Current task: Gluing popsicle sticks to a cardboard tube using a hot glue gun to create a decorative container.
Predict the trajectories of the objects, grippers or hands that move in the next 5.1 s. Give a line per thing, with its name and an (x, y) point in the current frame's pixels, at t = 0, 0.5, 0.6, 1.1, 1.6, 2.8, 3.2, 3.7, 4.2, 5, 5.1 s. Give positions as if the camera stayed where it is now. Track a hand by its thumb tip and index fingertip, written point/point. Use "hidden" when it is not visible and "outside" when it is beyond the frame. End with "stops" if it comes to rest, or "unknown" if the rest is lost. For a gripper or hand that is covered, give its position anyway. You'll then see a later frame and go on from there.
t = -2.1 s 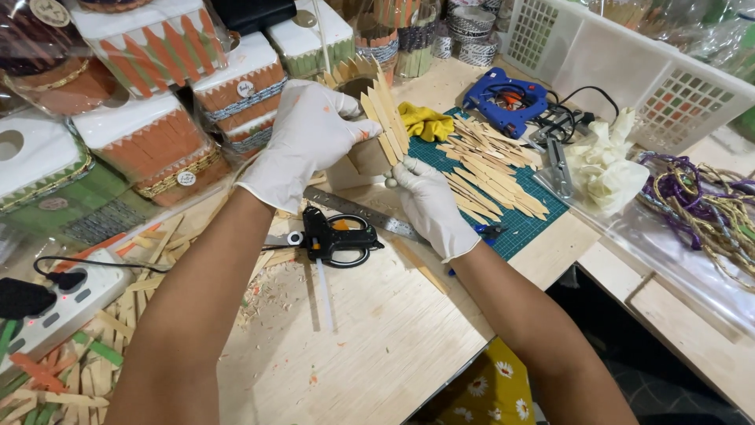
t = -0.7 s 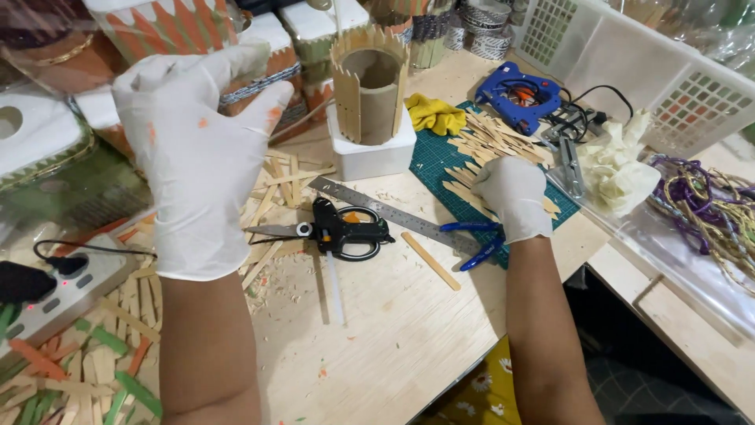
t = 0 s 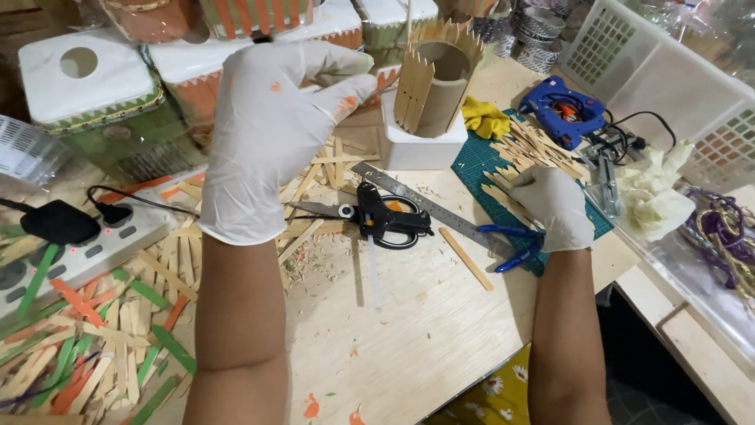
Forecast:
black hot glue gun: (382, 216) (382, 216) (382, 216) (382, 216) (378, 210) (437, 148) (438, 148) (441, 149) (439, 149) (375, 200) (367, 219)
pointed popsicle stick: hidden (483, 158) (443, 167) (391, 121) (349, 91) (384, 124) (388, 125) (388, 126) (386, 126) (354, 99) (370, 101)
left hand: (366, 84)/(367, 68) (426, 140)/(414, 142) (438, 149)/(428, 160) (363, 137)/(370, 135) (306, 104)/(319, 100) (356, 131)/(350, 110) (375, 131)/(360, 114) (374, 137)/(365, 124) (364, 134)/(360, 119) (321, 120)/(323, 111) (328, 120)/(340, 118)
right hand: (518, 194)/(511, 190) (485, 160)/(485, 158) (452, 171)/(452, 156) (409, 171)/(423, 154) (398, 227)/(381, 184) (436, 164)/(422, 171) (437, 163)/(426, 171) (439, 166)/(429, 174) (435, 162)/(425, 171) (382, 221)/(376, 173) (380, 253)/(368, 182)

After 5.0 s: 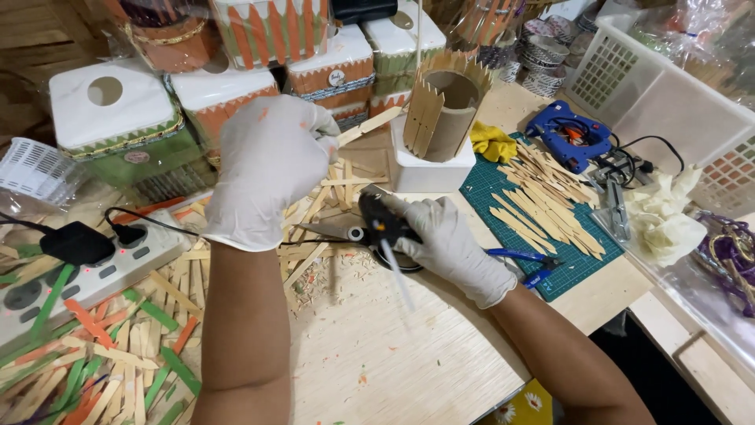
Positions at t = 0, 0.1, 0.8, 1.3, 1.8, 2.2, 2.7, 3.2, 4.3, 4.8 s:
cardboard tube covered with popsicle sticks: (445, 109) (445, 109) (445, 109) (459, 111) (464, 118) (468, 118) (457, 120) stops
black hot glue gun: (385, 222) (376, 241) (383, 247) stops
pointed popsicle stick: (367, 126) (383, 130) (451, 179) (516, 122) (545, 105) (502, 115) (470, 126) (466, 128) (466, 136) (460, 133)
left hand: (334, 147)/(337, 138) (341, 148)/(353, 145) (414, 190)/(416, 197) (440, 125)/(457, 87) (458, 104)/(455, 111) (458, 131)/(450, 124) (450, 141)/(440, 126) (454, 137)/(444, 125) stops
right hand: (392, 244)/(386, 196) (389, 276)/(378, 206) (474, 177)/(476, 173) (515, 152)/(522, 146) (529, 148)/(536, 143) (517, 146)/(526, 135) (498, 153)/(507, 140) (495, 154)/(505, 144) (518, 144)/(512, 146) (489, 161)/(489, 155)

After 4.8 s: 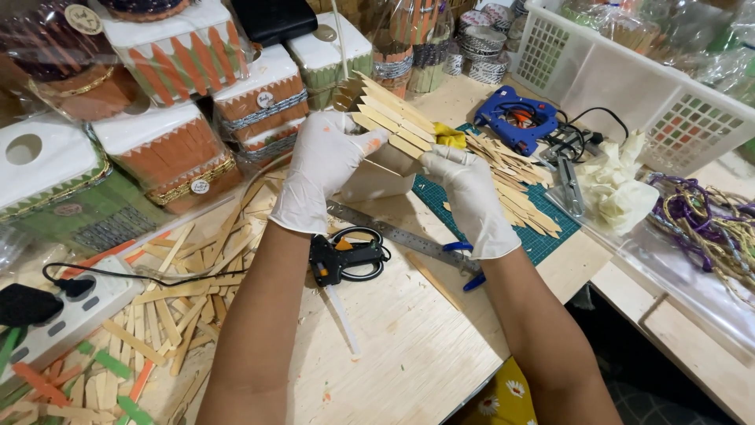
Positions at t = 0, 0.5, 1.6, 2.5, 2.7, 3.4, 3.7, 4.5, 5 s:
pointed popsicle stick: (388, 136) (388, 137) (386, 141) (391, 143) (392, 143) (391, 137) (392, 136) (392, 136) (422, 121)
left hand: (382, 136)/(370, 133) (380, 141)/(363, 130) (388, 143)/(370, 128) (395, 152)/(380, 135) (389, 150)/(375, 134) (397, 139)/(377, 123) (385, 132)/(379, 132) (399, 144)/(378, 119) (376, 146)/(342, 49)
right hand: (420, 160)/(421, 153) (417, 155)/(419, 149) (409, 158)/(414, 154) (403, 155)/(412, 161) (404, 154)/(411, 161) (408, 155)/(408, 159) (416, 150)/(414, 154) (415, 155)/(412, 162) (429, 155)/(423, 153)

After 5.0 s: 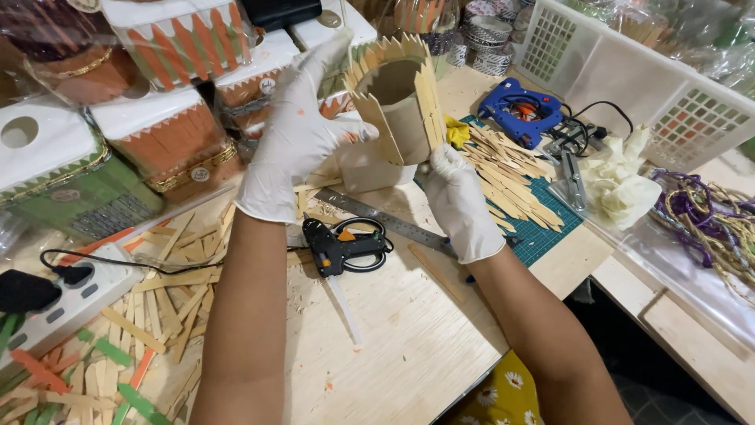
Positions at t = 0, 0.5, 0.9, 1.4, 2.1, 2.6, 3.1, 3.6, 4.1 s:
cardboard tube covered with popsicle sticks: (398, 103) (378, 103) (348, 104) (356, 124) stops
pointed popsicle stick: (427, 112) (425, 107) (392, 112) hidden hidden hidden hidden hidden hidden
left hand: (381, 137)/(349, 35) (405, 141)/(375, 71) (375, 139)/(344, 66) (382, 181)/(339, 89) (365, 176)/(329, 118) (359, 193)/(336, 172) (354, 187)/(323, 148) (374, 185)/(351, 126) (380, 187)/(363, 119)
right hand: (434, 147)/(428, 145) (431, 145)/(420, 144) (414, 142)/(417, 113) (405, 150)/(413, 121) (408, 158)/(420, 135) (398, 166)/(416, 137) (392, 174)/(413, 135) (392, 165)/(404, 130) (385, 167)/(405, 132)

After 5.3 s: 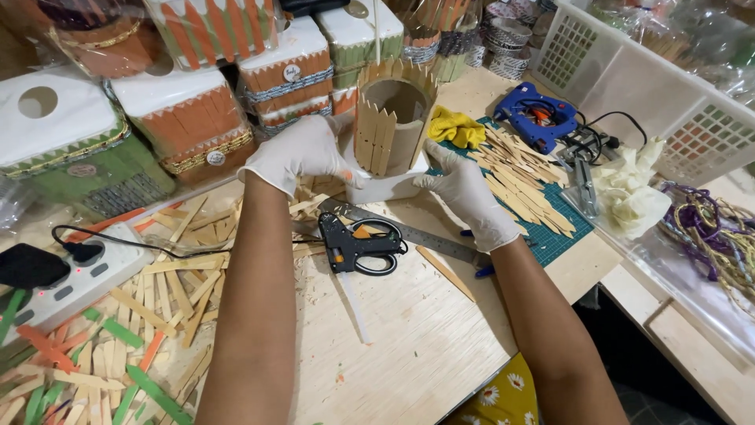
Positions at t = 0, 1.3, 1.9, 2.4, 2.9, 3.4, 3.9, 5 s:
black hot glue gun: (348, 244) (348, 244) (348, 244) (348, 244) (348, 244) (348, 244) (348, 244) (346, 224)
pointed popsicle stick: hidden hidden hidden hidden hidden (512, 138) (400, 174) (279, 71)
left hand: (388, 190)/(371, 124) (286, 26)/outside (300, 37)/outside (302, 40)/outside (313, 33)/(297, 3) (304, 26)/(309, 4) (378, 181)/(382, 188) (224, 112)/(245, 115)
right hand: (405, 176)/(425, 140) (511, 191)/(508, 189) (513, 187)/(515, 195) (494, 187)/(498, 183) (526, 201)/(522, 197) (525, 150)/(528, 159) (416, 177)/(427, 173) (369, 247)/(352, 189)

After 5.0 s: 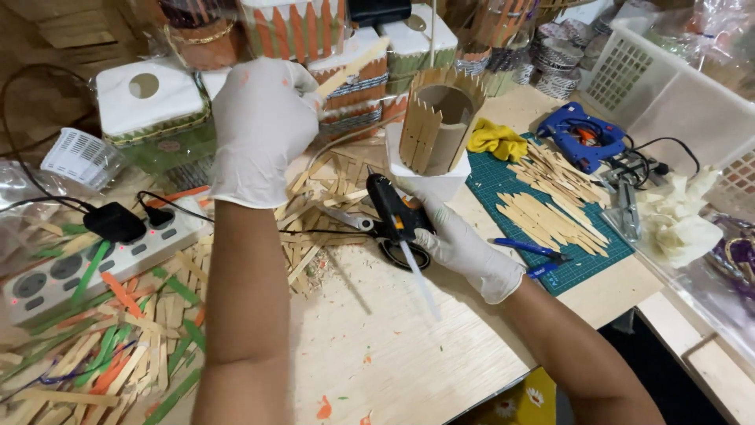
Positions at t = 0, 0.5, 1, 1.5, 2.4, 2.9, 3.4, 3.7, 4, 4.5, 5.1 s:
cardboard tube covered with popsicle sticks: (440, 123) (440, 123) (440, 123) (440, 123) (440, 123) (440, 123) (440, 123) (440, 123) (440, 123) (458, 123) (449, 122)
black hot glue gun: (394, 211) (431, 184) (432, 187) (431, 186) (429, 186) (428, 188) (367, 234) (369, 244) stops
pointed popsicle stick: (352, 68) (366, 163) (372, 170) (373, 175) (371, 178) (368, 178) (351, 150) (396, 182) (441, 177) (533, 118) (506, 116)
left hand: (300, 101)/(317, 105) (334, 196)/(338, 185) (335, 198)/(342, 188) (337, 200)/(346, 191) (337, 208)/(348, 198) (337, 206)/(346, 198) (309, 181)/(314, 173) (357, 196)/(360, 197) (411, 182)/(414, 184) (449, 160)/(466, 94) (427, 140)/(449, 105)
right hand: (413, 235)/(400, 182) (438, 202)/(423, 206) (445, 201)/(433, 207) (449, 202)/(438, 198) (445, 202)/(436, 215) (440, 202)/(437, 207) (375, 249)/(371, 198) (424, 196)/(449, 173) (468, 175)/(472, 171) (554, 138)/(564, 138) (507, 151)/(520, 137)

